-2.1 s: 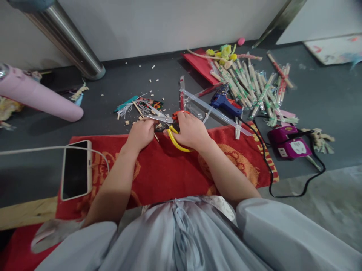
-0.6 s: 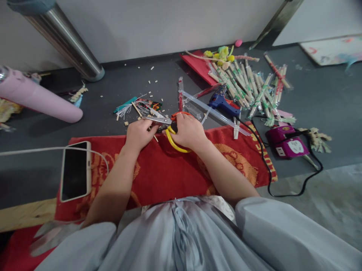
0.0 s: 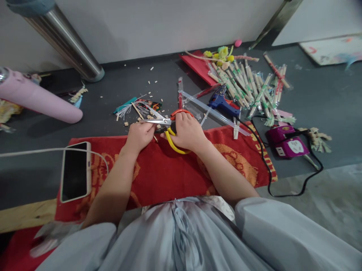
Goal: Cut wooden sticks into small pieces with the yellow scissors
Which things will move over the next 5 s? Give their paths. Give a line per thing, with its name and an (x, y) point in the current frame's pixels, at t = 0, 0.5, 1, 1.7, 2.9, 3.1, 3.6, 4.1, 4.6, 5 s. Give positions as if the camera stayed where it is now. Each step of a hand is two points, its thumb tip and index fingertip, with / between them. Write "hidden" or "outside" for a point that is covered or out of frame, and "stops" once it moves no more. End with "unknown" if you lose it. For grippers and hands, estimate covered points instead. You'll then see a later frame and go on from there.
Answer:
scissors with yellow and red handles: (171, 124) (170, 124) (170, 124) (171, 124) (174, 121) (181, 118) (176, 121) (176, 121) (173, 123) (173, 123)
left hand: (154, 124)/(154, 128) (153, 125)/(155, 128) (154, 125)/(157, 127) (153, 122)/(156, 124) (151, 119)/(151, 122) (149, 118)/(149, 118) (149, 118)/(149, 116) (152, 116)/(152, 119) stops
right hand: (159, 133)/(174, 121) (160, 134)/(173, 120) (159, 133)/(174, 121) (162, 127)/(176, 122) (166, 123)/(182, 120) (173, 121)/(188, 118) (168, 124)/(183, 120) (168, 125)/(182, 120) (163, 128)/(177, 122) (164, 127)/(178, 123)

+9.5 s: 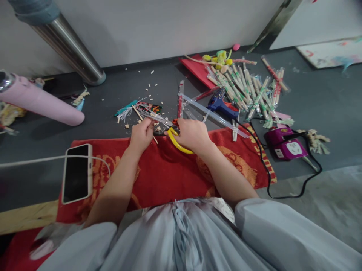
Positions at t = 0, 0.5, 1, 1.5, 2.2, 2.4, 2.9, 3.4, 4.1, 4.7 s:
right hand: (167, 130)/(179, 129) (162, 132)/(176, 123) stops

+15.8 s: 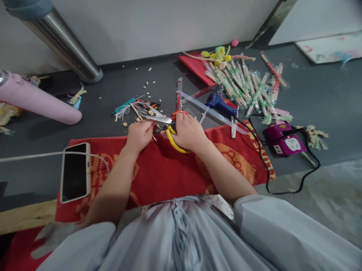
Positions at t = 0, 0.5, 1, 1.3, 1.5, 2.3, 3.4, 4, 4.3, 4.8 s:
scissors with yellow and red handles: (171, 123) (171, 123) (171, 124) (172, 124) (173, 124) (175, 122) (177, 119) (171, 124) stops
right hand: (160, 130)/(175, 121) (162, 129)/(174, 120) (161, 129)/(175, 123) (161, 130)/(176, 125) (163, 130)/(176, 127) (170, 127)/(182, 120) (169, 122)/(183, 117) (160, 131)/(173, 121) (160, 131)/(173, 121) (159, 130)/(174, 126)

